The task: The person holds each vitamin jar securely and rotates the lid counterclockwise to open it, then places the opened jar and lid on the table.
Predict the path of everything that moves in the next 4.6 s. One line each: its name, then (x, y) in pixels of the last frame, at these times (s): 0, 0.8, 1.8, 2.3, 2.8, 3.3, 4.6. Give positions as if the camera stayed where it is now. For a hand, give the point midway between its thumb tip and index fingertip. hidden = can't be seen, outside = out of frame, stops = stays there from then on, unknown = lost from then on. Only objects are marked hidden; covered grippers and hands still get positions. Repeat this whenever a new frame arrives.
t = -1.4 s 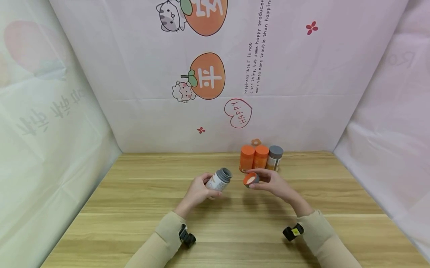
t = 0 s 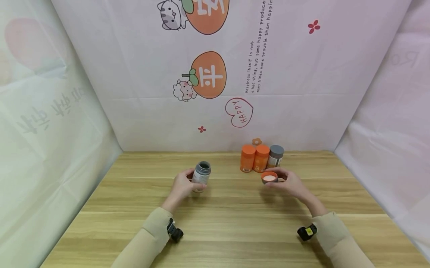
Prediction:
gray jar with white label: (201, 176) (192, 174) (186, 169) (183, 167) (181, 165) (179, 161) (178, 159)
gray lid with orange lining: (269, 178) (283, 176) (291, 173) (291, 170) (291, 167) (291, 165) (290, 164)
left hand: (207, 178) (199, 176) (192, 170) (190, 169) (187, 166) (185, 163) (182, 160)
right hand: (271, 177) (285, 175) (293, 171) (293, 168) (295, 166) (294, 164) (292, 163)

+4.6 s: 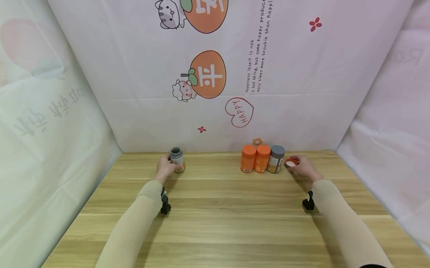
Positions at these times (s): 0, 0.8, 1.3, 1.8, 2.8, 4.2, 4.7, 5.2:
left hand: (182, 161) (183, 164) (179, 167) (179, 171) (198, 174) (220, 170) (225, 168) (230, 165)
right hand: (294, 163) (296, 163) (298, 166) (303, 168) (294, 178) (277, 180) (273, 179) (269, 180)

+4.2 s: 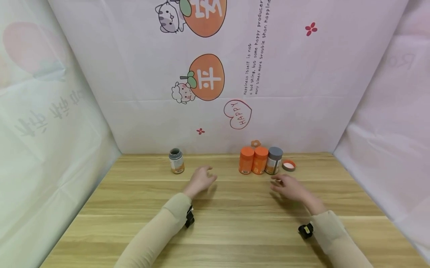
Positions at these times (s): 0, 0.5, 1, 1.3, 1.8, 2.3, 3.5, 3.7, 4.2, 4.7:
left hand: (218, 172) (224, 169) (229, 166) (231, 165) (238, 164) (243, 164) (251, 164) stops
right hand: (275, 181) (270, 180) (266, 181) (264, 181) stops

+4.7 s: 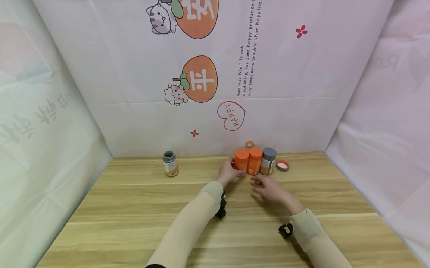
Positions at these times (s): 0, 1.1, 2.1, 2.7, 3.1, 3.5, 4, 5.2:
orange vitamin jar: (241, 165) (233, 169) (226, 174) (222, 178) (221, 181) (220, 185) (220, 189) (220, 195)
orange jar lid: (242, 154) (238, 159) (235, 166) (231, 171) (230, 174) (230, 178) (231, 182) (233, 190)
left hand: (246, 166) (237, 173) (230, 176) (226, 182) (224, 185) (223, 188) (224, 193) (225, 199)
right hand: (256, 183) (253, 181) (247, 181) (242, 180) (242, 177) (240, 176) (236, 177) (232, 184)

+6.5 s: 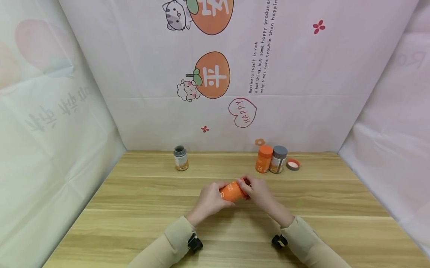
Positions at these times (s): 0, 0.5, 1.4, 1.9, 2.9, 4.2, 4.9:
right hand: (241, 182) (242, 184) (242, 184) (243, 182) (247, 182) (249, 191) (251, 193)

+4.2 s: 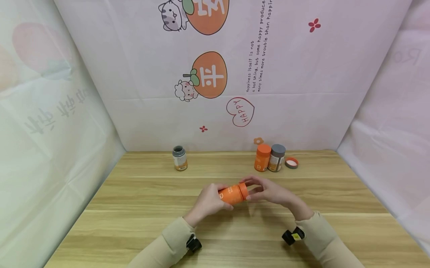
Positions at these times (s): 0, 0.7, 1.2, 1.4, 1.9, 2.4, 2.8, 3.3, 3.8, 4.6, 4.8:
right hand: (248, 190) (249, 192) (249, 181) (247, 181) (247, 186) (248, 185) (248, 187) (249, 189) (249, 190) (247, 186) (247, 183)

